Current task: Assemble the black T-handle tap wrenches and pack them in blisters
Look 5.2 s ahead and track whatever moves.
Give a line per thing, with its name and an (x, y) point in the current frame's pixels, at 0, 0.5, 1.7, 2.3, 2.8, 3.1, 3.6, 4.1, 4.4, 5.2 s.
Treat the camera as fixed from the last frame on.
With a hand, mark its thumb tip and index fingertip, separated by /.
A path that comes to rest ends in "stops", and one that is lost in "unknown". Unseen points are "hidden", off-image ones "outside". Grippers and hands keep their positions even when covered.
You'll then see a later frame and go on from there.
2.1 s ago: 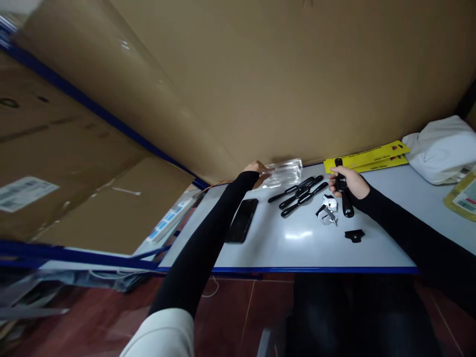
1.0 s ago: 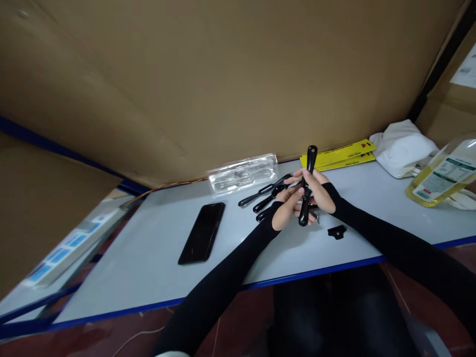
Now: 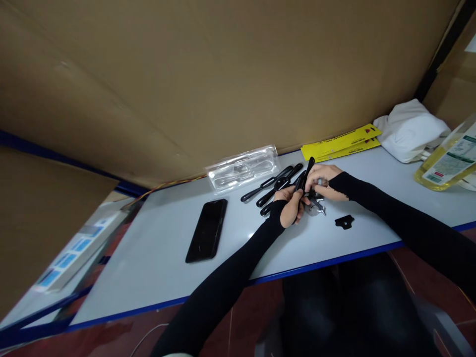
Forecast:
left hand: (308, 188)/(305, 197) (308, 188)/(304, 196) (309, 188)/(304, 197) (309, 187)/(305, 197) (309, 187)/(304, 197) (309, 187)/(305, 196) (309, 192)/(306, 196) (316, 198)/(309, 195) (315, 199)/(311, 192) (315, 195)/(312, 184)

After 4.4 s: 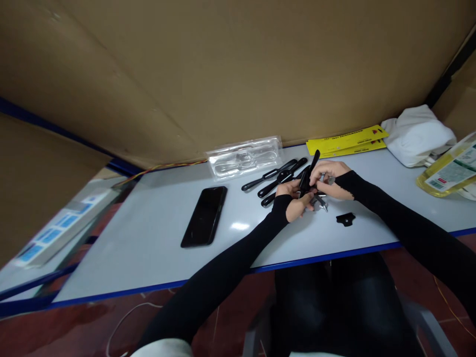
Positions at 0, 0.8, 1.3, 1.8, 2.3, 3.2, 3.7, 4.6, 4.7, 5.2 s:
black double-handled tool body: (306, 179) (305, 179) (305, 180) (305, 181) (304, 180) (304, 180) (304, 180) (302, 175) (302, 174) (294, 171)
black cap plate: hidden hidden hidden hidden hidden hidden hidden (308, 175) (308, 174) (327, 162)
left hand: (318, 195)/(314, 187) (319, 191)/(316, 180) (313, 191)/(314, 185) (317, 191)/(315, 184) (314, 190)/(315, 182) (312, 189)/(313, 179) (312, 189)/(313, 178) (313, 184)/(309, 167) (313, 183)/(308, 165) (302, 170)/(296, 177)
right hand: (316, 185)/(310, 184) (311, 186)/(308, 184) (313, 183)/(310, 186) (315, 187)/(309, 189) (311, 187)/(307, 185) (313, 188)/(308, 182) (312, 187)/(311, 182) (309, 164)/(315, 172) (303, 173)/(315, 177) (319, 167)/(334, 169)

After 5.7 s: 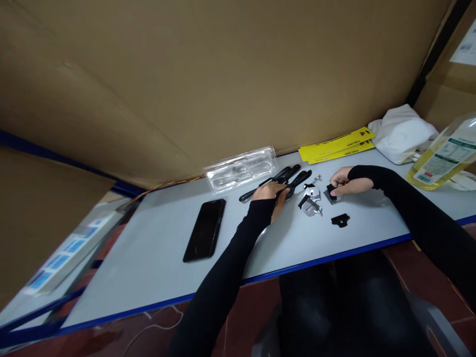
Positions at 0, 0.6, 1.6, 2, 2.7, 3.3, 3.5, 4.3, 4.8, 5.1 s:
black double-handled tool body: (287, 189) (289, 192) (289, 192) (291, 196) (286, 193) (290, 189) (294, 187) (297, 182) (302, 181) (302, 180)
shiny silver blade: (312, 193) (312, 193) (312, 193) (312, 193) (312, 193) (312, 193) (312, 193) (309, 182) (302, 177) (303, 179)
left hand: (287, 188)/(290, 191) (285, 193)/(288, 190) (284, 191)/(284, 189) (292, 199)/(291, 192) (285, 194)/(285, 195) (293, 189)/(283, 188) (297, 190)/(288, 186) (297, 182)/(295, 174) (304, 180)/(294, 171) (303, 180)/(294, 172)
right hand: (328, 199)/(341, 191) (327, 199)/(334, 190) (329, 184)/(329, 182) (327, 169)/(331, 171) (329, 151)/(337, 157) (318, 172)/(321, 174) (315, 189)/(317, 183) (316, 182)/(319, 182) (303, 172)/(311, 173) (304, 179)/(310, 180)

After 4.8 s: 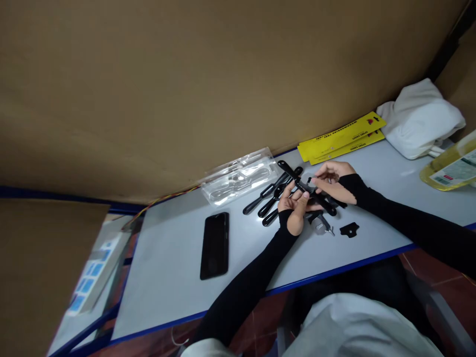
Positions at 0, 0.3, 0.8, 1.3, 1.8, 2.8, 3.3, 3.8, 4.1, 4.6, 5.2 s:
black double-handled tool body: (306, 189) (306, 189) (303, 195) (302, 195) (305, 202) stops
black cap plate: (339, 200) (339, 200) (339, 200) (339, 200) (339, 200) (319, 191) (310, 197) stops
shiny silver blade: (306, 186) (306, 188) (303, 192) (303, 193) (308, 201) (310, 200) hidden hidden hidden hidden hidden
left hand: (309, 193)/(296, 176) (308, 192)/(296, 177) (304, 192)/(296, 187) (303, 192)/(296, 187) (310, 194)/(303, 192) (311, 191)/(305, 193) (314, 194)/(306, 192) (314, 195)/(305, 193) (315, 195)/(305, 194) (316, 197)/(306, 194) (320, 202)/(307, 194)
right hand: (306, 180)/(315, 179) (307, 186)/(314, 187) (304, 200)/(309, 191) (304, 202)/(307, 192) (335, 184)/(331, 180) (315, 191)/(322, 187) (305, 195)/(315, 195) (310, 194)/(314, 193) (309, 195)/(315, 194) (324, 181)/(315, 179) (328, 182)/(321, 181)

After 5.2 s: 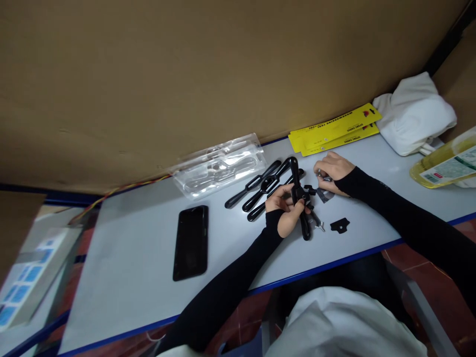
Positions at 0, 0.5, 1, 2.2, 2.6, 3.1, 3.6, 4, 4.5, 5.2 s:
small silver thumb screw: (318, 176) (307, 197) (303, 195) (307, 198) (305, 197) (302, 195) (304, 195) (305, 197) (308, 199) hidden
right hand: (320, 177)/(313, 175) (307, 197)/(307, 195) (304, 197)/(304, 196) (302, 205)/(313, 200) (301, 203)/(310, 198) (306, 198)/(311, 202) (313, 199)/(307, 197) (313, 201)/(310, 202) (315, 200)/(310, 197) unknown

